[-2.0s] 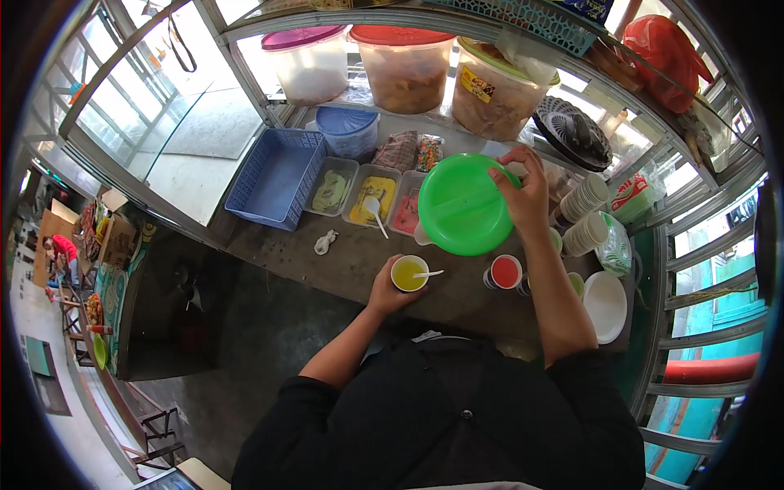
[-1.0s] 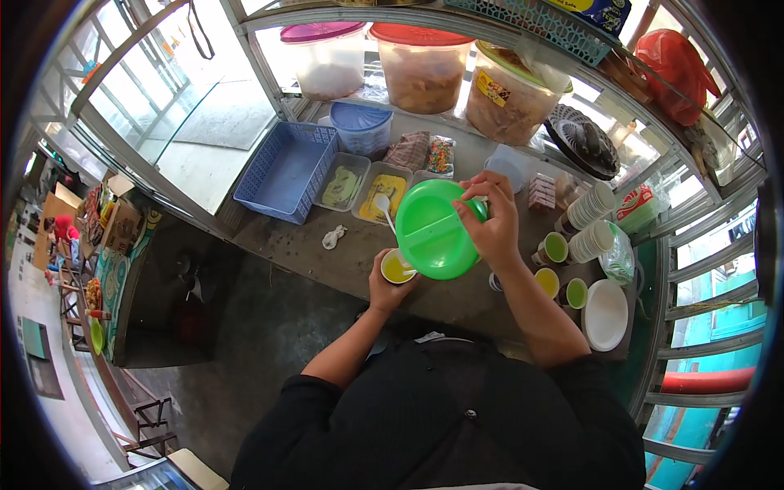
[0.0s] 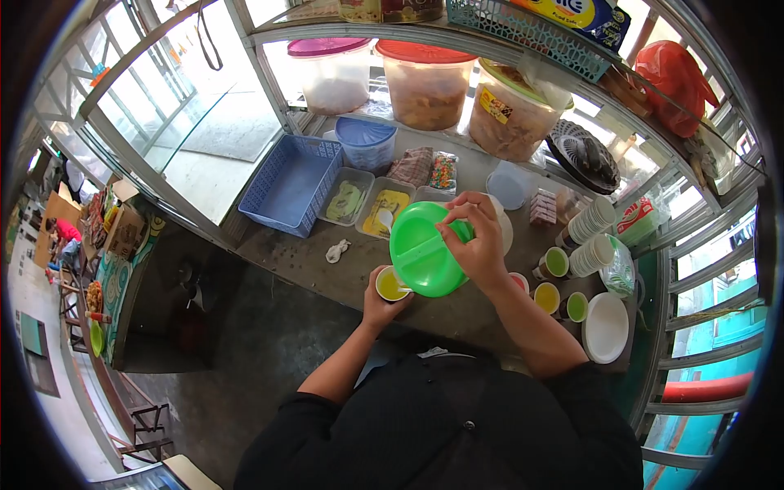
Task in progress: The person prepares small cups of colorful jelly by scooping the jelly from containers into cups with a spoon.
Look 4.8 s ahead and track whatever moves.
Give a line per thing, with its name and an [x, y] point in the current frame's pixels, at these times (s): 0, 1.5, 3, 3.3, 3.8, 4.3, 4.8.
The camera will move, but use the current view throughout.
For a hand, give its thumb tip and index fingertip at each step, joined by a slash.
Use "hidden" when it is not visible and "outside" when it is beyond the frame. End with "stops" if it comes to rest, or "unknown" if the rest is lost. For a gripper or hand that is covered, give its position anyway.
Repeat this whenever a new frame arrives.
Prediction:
right hand: [441, 228]/[449, 222] [443, 226]/[450, 219] [455, 212]/[463, 207] [447, 216]/[453, 212] [430, 218]/[436, 213] [434, 211]/[440, 206] [428, 216]/[434, 211]

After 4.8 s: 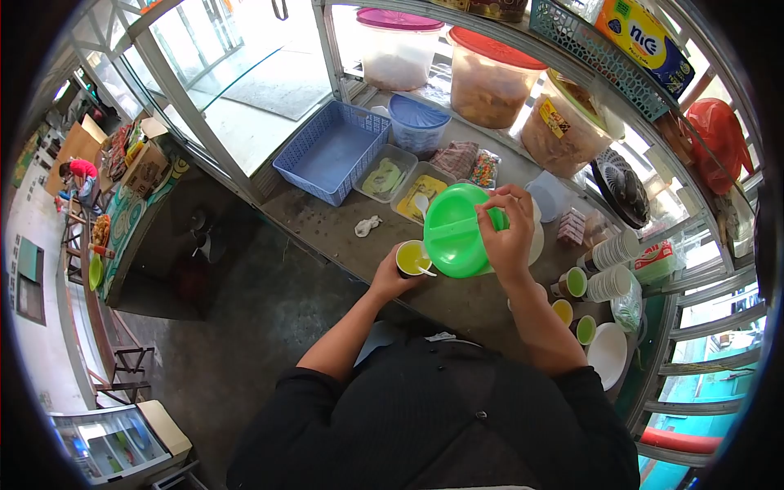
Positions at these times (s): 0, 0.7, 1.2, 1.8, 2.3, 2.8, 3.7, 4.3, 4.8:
clear pitcher with green lid: [469, 230] [473, 231] [485, 225] [546, 218] [553, 216] stops
paper cup of yellow jelly: [413, 258] [412, 259] [414, 259] [414, 260] [414, 260] [405, 256] [367, 230] [365, 235] [355, 217]
white plastic spoon: [426, 271] [426, 272] [418, 275] [422, 275] [422, 276] [413, 269] [362, 241] [375, 225] [356, 193]
left hand: [424, 277]/[416, 245] [422, 278]/[416, 245] [428, 278]/[415, 247] [430, 275]/[412, 247] [430, 275]/[413, 247] [421, 268]/[401, 240] [370, 249]/[369, 214] [366, 251]/[369, 215] [361, 238]/[363, 196]
right hand: [480, 209]/[487, 206] [484, 211]/[492, 207] [508, 201]/[518, 198] [586, 189]/[591, 184] [595, 191]/[596, 183] [527, 220]/[530, 205] [359, 252]/[360, 240] [394, 221]/[389, 224] [376, 199]/[373, 194]

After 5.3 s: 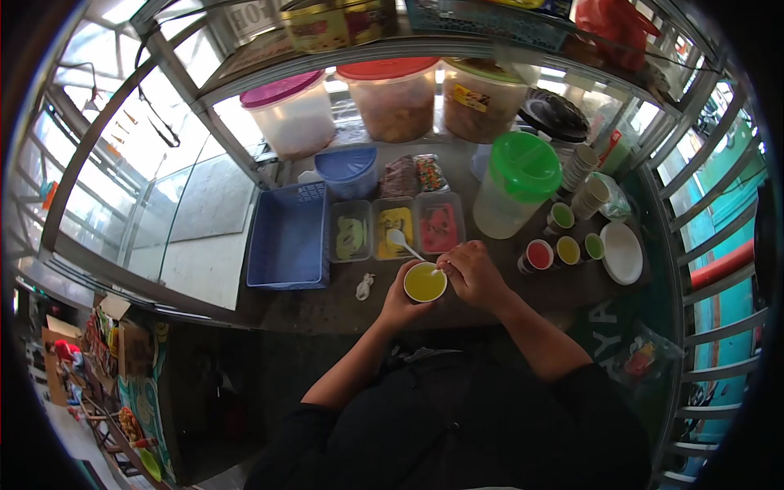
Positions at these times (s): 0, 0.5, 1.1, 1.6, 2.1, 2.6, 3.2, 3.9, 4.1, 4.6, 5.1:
paper cup of yellow jelly: [424, 283] [503, 281] [509, 281] [507, 281] [506, 281] [508, 280] [498, 270] [491, 274] [493, 273] [493, 275] [508, 264]
white plastic spoon: [437, 271] [529, 277] [560, 275] [563, 279] [562, 267] [561, 268] [519, 265] [505, 254] [509, 258] [511, 261] [519, 248]
paper cup of red jelly: [537, 256] [537, 256] [537, 256] [537, 256] [537, 256] [537, 256] [537, 256] [537, 256] [538, 256] [527, 264] [542, 284]
left hand: [439, 302]/[421, 262] [514, 298]/[499, 262] [523, 290]/[500, 266] [522, 290]/[498, 267] [519, 295]/[501, 267] [524, 296]/[504, 265] [511, 288]/[495, 255] [498, 294]/[492, 256] [500, 293]/[495, 256] [506, 291]/[492, 258] [525, 275]/[501, 248]
right hand: [444, 268]/[442, 265] [548, 262]/[539, 267] [581, 280]/[578, 277] [582, 280]/[579, 279] [579, 268]/[576, 266] [577, 267]/[574, 265] [534, 265]/[528, 260] [556, 255]/[556, 244] [553, 264]/[557, 243] [543, 273]/[527, 255] [562, 288]/[545, 279]

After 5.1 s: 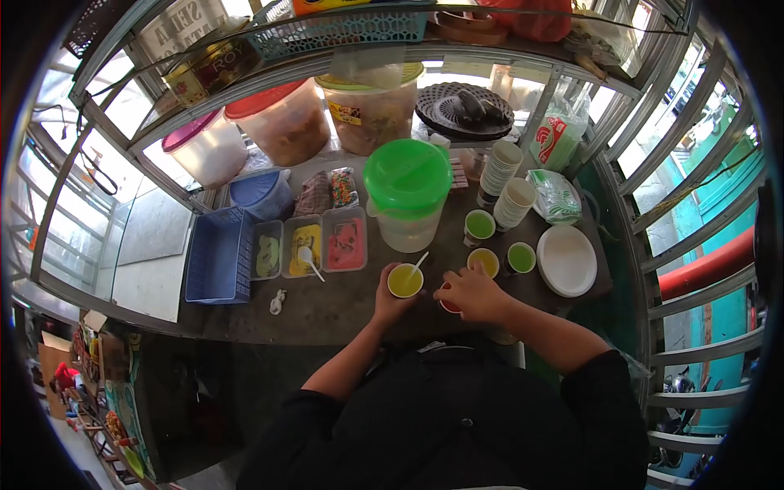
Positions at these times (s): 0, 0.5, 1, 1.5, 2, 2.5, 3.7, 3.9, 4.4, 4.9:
paper cup of yellow jelly: [404, 282] [436, 259] [442, 253] [440, 253] [441, 253] [440, 254] [438, 256] [434, 259] [432, 258] [440, 254]
white plastic spoon: [418, 265] [450, 243] [457, 235] [455, 236] [455, 237] [454, 238] [441, 245] [433, 244] [428, 239] [466, 248]
paper cup of red jelly: [451, 301] [478, 306] [522, 296] [568, 239] [540, 220] [530, 226] stops
left hand: [424, 293]/[398, 265] [454, 269]/[429, 243] [461, 260]/[436, 237] [454, 266]/[435, 242] [456, 269]/[436, 243] [451, 272]/[427, 250] [446, 274]/[428, 250] [443, 274]/[425, 250] [441, 272]/[423, 248] [454, 267]/[433, 241]
right hand: [464, 309]/[441, 299] [494, 311]/[472, 307] [542, 308]/[518, 290] [586, 258]/[566, 228] [550, 234]/[539, 208] [539, 239]/[528, 213] [442, 246]/[437, 240] [435, 260]/[431, 252] [428, 245]/[428, 237] [470, 247]/[465, 243]

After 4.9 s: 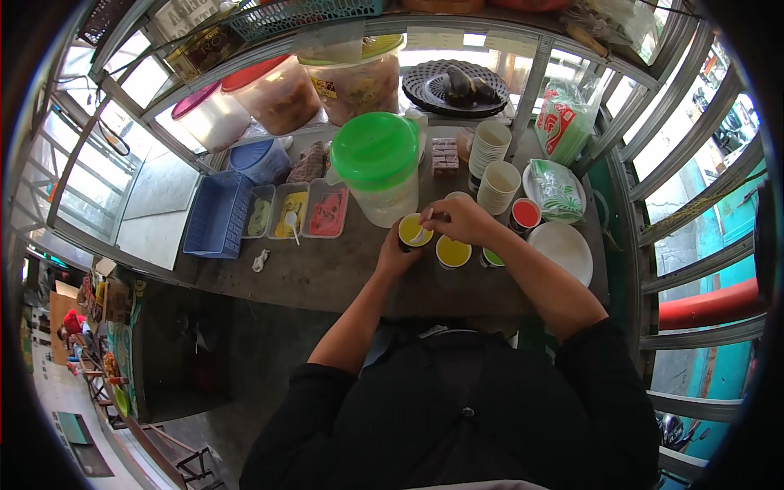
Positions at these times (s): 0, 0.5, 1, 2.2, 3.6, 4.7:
white plastic spoon: [424, 227] [443, 237] [486, 266] [524, 283] [517, 285] hidden
left hand: [424, 247]/[407, 218] [399, 255]/[394, 227] [468, 202]/[470, 177] [507, 200]/[512, 167] [500, 197]/[497, 191] [504, 182]/[502, 178]
right hand: [427, 227]/[425, 221] [468, 238]/[461, 235] [529, 265]/[516, 262] [561, 292]/[551, 287] [555, 292]/[545, 288] [572, 198]/[570, 202]

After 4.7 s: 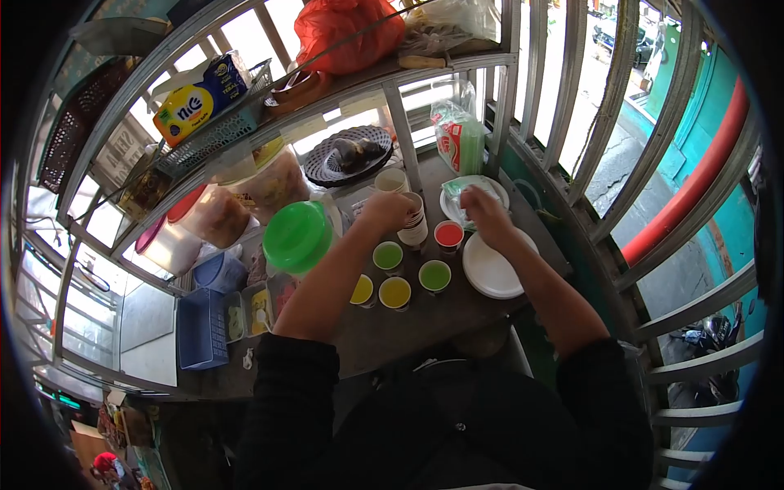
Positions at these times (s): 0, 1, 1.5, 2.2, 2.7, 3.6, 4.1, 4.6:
white plastic spoon: hidden hidden [386, 168] [244, 329] [222, 365] [238, 378] [235, 382] [228, 394]
empty paper cup: [410, 208] [392, 188] [339, 300] [273, 366] [225, 371] [229, 377] [228, 372] [219, 383]
left hand: [408, 218]/[406, 215] [390, 194]/[386, 192] [336, 289]/[323, 290] [294, 369]/[266, 351] [243, 376]/[216, 356] [244, 381]/[219, 366] [243, 377]/[221, 364] [234, 386]/[210, 375]
right hand: [462, 203]/[464, 207] [406, 232]/[414, 182] [382, 180]/[383, 166] [224, 293]/[236, 321] [218, 341]/[216, 352] [265, 331]/[265, 318] [275, 317]/[275, 310] [262, 307]/[263, 304]

